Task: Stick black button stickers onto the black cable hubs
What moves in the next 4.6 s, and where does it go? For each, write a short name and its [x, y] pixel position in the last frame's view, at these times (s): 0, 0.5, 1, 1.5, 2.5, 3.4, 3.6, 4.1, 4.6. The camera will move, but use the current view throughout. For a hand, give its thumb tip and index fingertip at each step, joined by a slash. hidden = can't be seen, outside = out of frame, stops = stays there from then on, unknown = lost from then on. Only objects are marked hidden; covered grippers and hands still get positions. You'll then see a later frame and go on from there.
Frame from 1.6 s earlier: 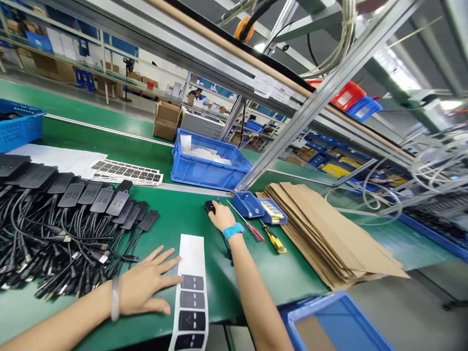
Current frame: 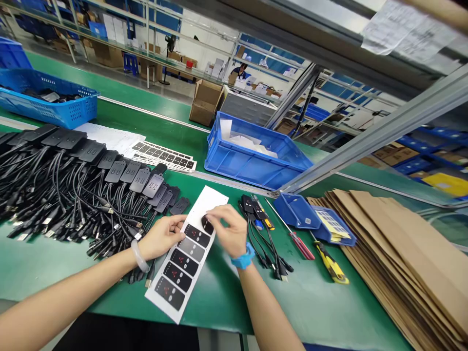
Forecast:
white sticker backing sheet: [189, 253] [199, 210] stops
black cable hub: [180, 206] [182, 205] [184, 205] [185, 202] [178, 221] [194, 232] stops
black button sticker: [208, 224] [210, 213] [208, 216] [217, 211] [208, 223] [195, 232] stops
black button sticker: [197, 236] [196, 220] stops
black button sticker: [191, 249] [190, 232] stops
black button sticker: [184, 262] [184, 242] stops
black button sticker: [178, 277] [178, 254] stops
left hand: [188, 234]/[194, 218] [179, 220]/[183, 208] [179, 215]/[182, 208] [185, 219]/[184, 206] [187, 214]/[187, 226] [198, 246]/[198, 226] [198, 246]/[198, 227] stops
right hand: [213, 213]/[211, 213] [213, 208]/[210, 209] [211, 210]/[211, 209] [224, 204]/[223, 205] [216, 211]/[215, 215] [201, 221]/[202, 220] [204, 220]/[204, 220] [200, 221]/[202, 221] [199, 222]/[202, 222]

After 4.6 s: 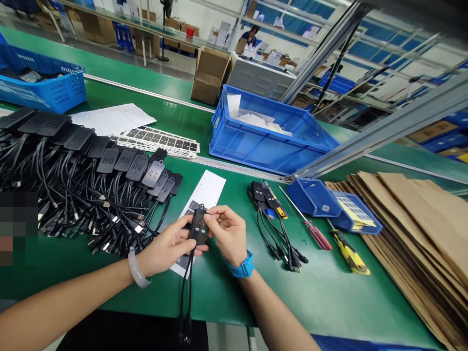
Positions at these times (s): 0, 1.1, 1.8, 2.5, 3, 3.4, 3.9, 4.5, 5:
white sticker backing sheet: [204, 201] [204, 201] [204, 201] [192, 229] [194, 231] [193, 230] [182, 231] [181, 251] [185, 228]
black cable hub: [199, 226] [190, 221] [208, 218] [244, 185] stops
black button sticker: [199, 226] [190, 221] [208, 218] [244, 185] stops
black button sticker: [198, 212] [198, 212] [198, 212] hidden hidden hidden [190, 220] [200, 223] [221, 194]
black button sticker: [180, 251] [180, 251] [180, 251] [187, 247] [187, 248] [187, 248] [183, 240] [176, 266] [175, 250]
left hand: [204, 240]/[204, 223] [195, 223]/[192, 214] [190, 216]/[189, 201] [182, 236]/[192, 218] [182, 235]/[193, 224] [182, 233]/[191, 210] [193, 221]/[185, 207] [190, 228]/[197, 216] [167, 193]/[166, 176]
right hand: [204, 215]/[207, 215] [193, 226]/[191, 201] [208, 228]/[198, 206] [195, 208]/[189, 199] [196, 208]/[192, 202] [188, 222]/[194, 194] [191, 218]/[184, 201] [196, 216]/[192, 212] [234, 195]/[234, 194]

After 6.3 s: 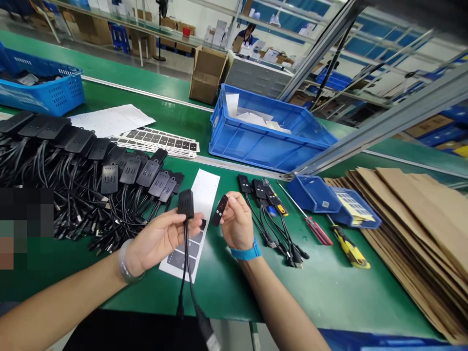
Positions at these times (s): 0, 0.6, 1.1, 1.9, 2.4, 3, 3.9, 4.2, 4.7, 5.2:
white sticker backing sheet: [195, 224] [195, 224] [195, 224] [195, 224] [195, 224] [195, 224] [192, 230] [194, 236] [188, 238] [184, 238]
black cable hub: [186, 205] [200, 223] [200, 224] [202, 225] [193, 217] [199, 208] [247, 183] stops
black button sticker: [220, 211] [201, 223] [200, 224] [202, 225] [193, 217] [199, 208] [247, 183] stops
black button sticker: hidden hidden hidden hidden hidden hidden [194, 219] [195, 221] [192, 226] [202, 224]
black button sticker: [186, 248] [186, 248] [186, 248] [186, 248] [186, 248] [186, 248] [192, 250] [195, 254] [185, 256] [183, 257]
left hand: [189, 219]/[195, 212] [201, 240]/[203, 216] [203, 241]/[206, 218] [204, 241]/[205, 222] [195, 218]/[194, 208] [188, 204]/[193, 201] [185, 215]/[182, 192] [188, 212]/[180, 193] [190, 213]/[181, 193] [179, 207]/[179, 186]
right hand: [230, 196]/[227, 200] [206, 210]/[209, 211] [205, 212]/[207, 211] [204, 211]/[208, 207] [194, 221]/[192, 196] [201, 214]/[200, 193] [192, 216]/[190, 214] [196, 215]/[189, 214] [193, 220]/[188, 214] [212, 213]/[211, 214]

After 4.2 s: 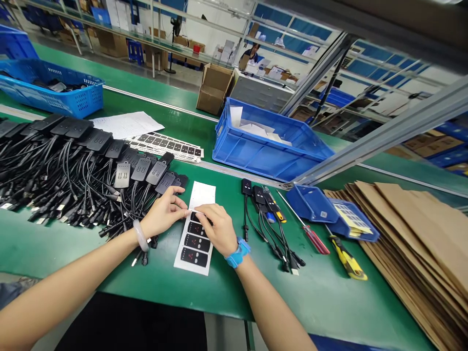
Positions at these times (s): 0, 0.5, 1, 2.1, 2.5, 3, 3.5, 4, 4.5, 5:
white sticker backing sheet: [196, 229] [190, 231] [186, 233] [192, 214] stops
black cable hub: hidden hidden hidden [139, 152] [197, 211] [204, 218] [204, 219] [202, 219] [196, 213] [233, 189]
black button sticker: [197, 218] [194, 222] [203, 221] [218, 199] [212, 212] [204, 220] [203, 221] [201, 220] [196, 214] [218, 197]
black button sticker: [197, 230] [190, 233] [189, 232] [185, 231] stops
black button sticker: [197, 243] [187, 246] [185, 247] [180, 244] stops
left hand: [190, 210]/[184, 193] [193, 210]/[185, 193] [183, 205]/[184, 186] [137, 161]/[149, 156] [201, 228]/[201, 210] [204, 236]/[206, 215] [207, 235]/[209, 216] [204, 229]/[203, 217] [200, 219]/[197, 209] [188, 198]/[187, 190]
right hand: [198, 213]/[192, 212] [195, 218]/[190, 212] [213, 211]/[212, 212] [232, 198]/[232, 199] [219, 201]/[221, 204] [207, 208]/[210, 209] [207, 208]/[210, 210] [200, 214]/[206, 198] [197, 221]/[195, 197] [217, 203]/[219, 188]

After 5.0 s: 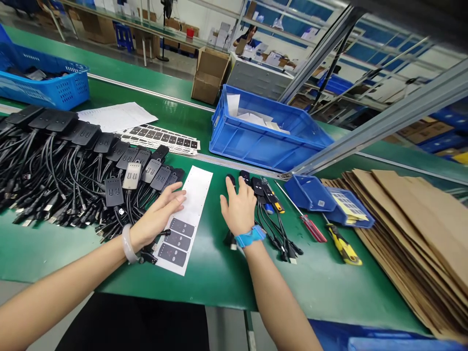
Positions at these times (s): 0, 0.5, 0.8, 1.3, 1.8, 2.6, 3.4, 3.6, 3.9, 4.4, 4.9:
white sticker backing sheet: [185, 219] [185, 216] [187, 223] [188, 219] [190, 198] stops
black button sticker: [215, 191] [235, 174] stops
black button sticker: [182, 227] [185, 219] [189, 224] [188, 224] [214, 196] [206, 208] [200, 210] [201, 210] [201, 211] [201, 210] [197, 210]
black button sticker: [178, 241] [181, 231] [186, 235] [182, 235] [182, 227] stops
left hand: [184, 193]/[183, 184] [179, 203]/[178, 183] [184, 205]/[181, 187] [190, 206]/[185, 193] [157, 184]/[150, 159] [199, 221]/[198, 207] [202, 224]/[206, 209] [201, 220]/[206, 209] [201, 221]/[205, 209] [203, 222]/[206, 210] [198, 214]/[198, 213]
right hand: [215, 196]/[217, 181] [184, 223]/[184, 206] [194, 208]/[193, 212] [188, 219]/[181, 219] [226, 197]/[226, 197] [214, 198]/[216, 199] [206, 201]/[211, 201] [207, 201]/[211, 201] [208, 202]/[212, 201] [208, 202]/[211, 202] [194, 211]/[202, 189]

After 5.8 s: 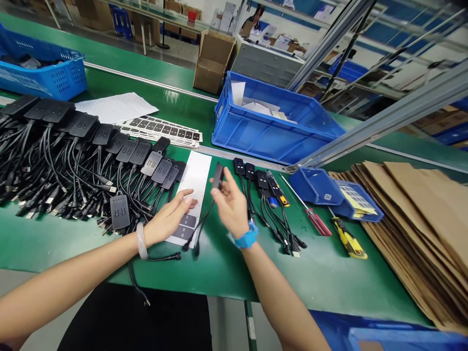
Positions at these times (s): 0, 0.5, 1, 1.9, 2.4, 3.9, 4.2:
white sticker backing sheet: [190, 197] [190, 197] [193, 195] [190, 182] stops
black cable hub: [218, 177] [250, 174] stops
black cable hub: [120, 212] [120, 212] [120, 212] [131, 205] [138, 201] [197, 209] [198, 209]
black button sticker: [218, 177] [250, 174] stops
black button sticker: [187, 220] [187, 220] [191, 203] [214, 191] [216, 196] [198, 208] [198, 209]
left hand: [190, 196]/[195, 192] [184, 185]/[184, 178] [189, 193]/[181, 189] [160, 192]/[152, 180] [153, 212]/[149, 191] [201, 222]/[206, 199] [201, 223]/[206, 201]
right hand: [215, 191]/[226, 168] [184, 221]/[187, 190] [190, 212]/[185, 202] [230, 191]/[228, 192] [228, 189]/[227, 190] [203, 199]/[208, 199] [203, 198]/[208, 199]

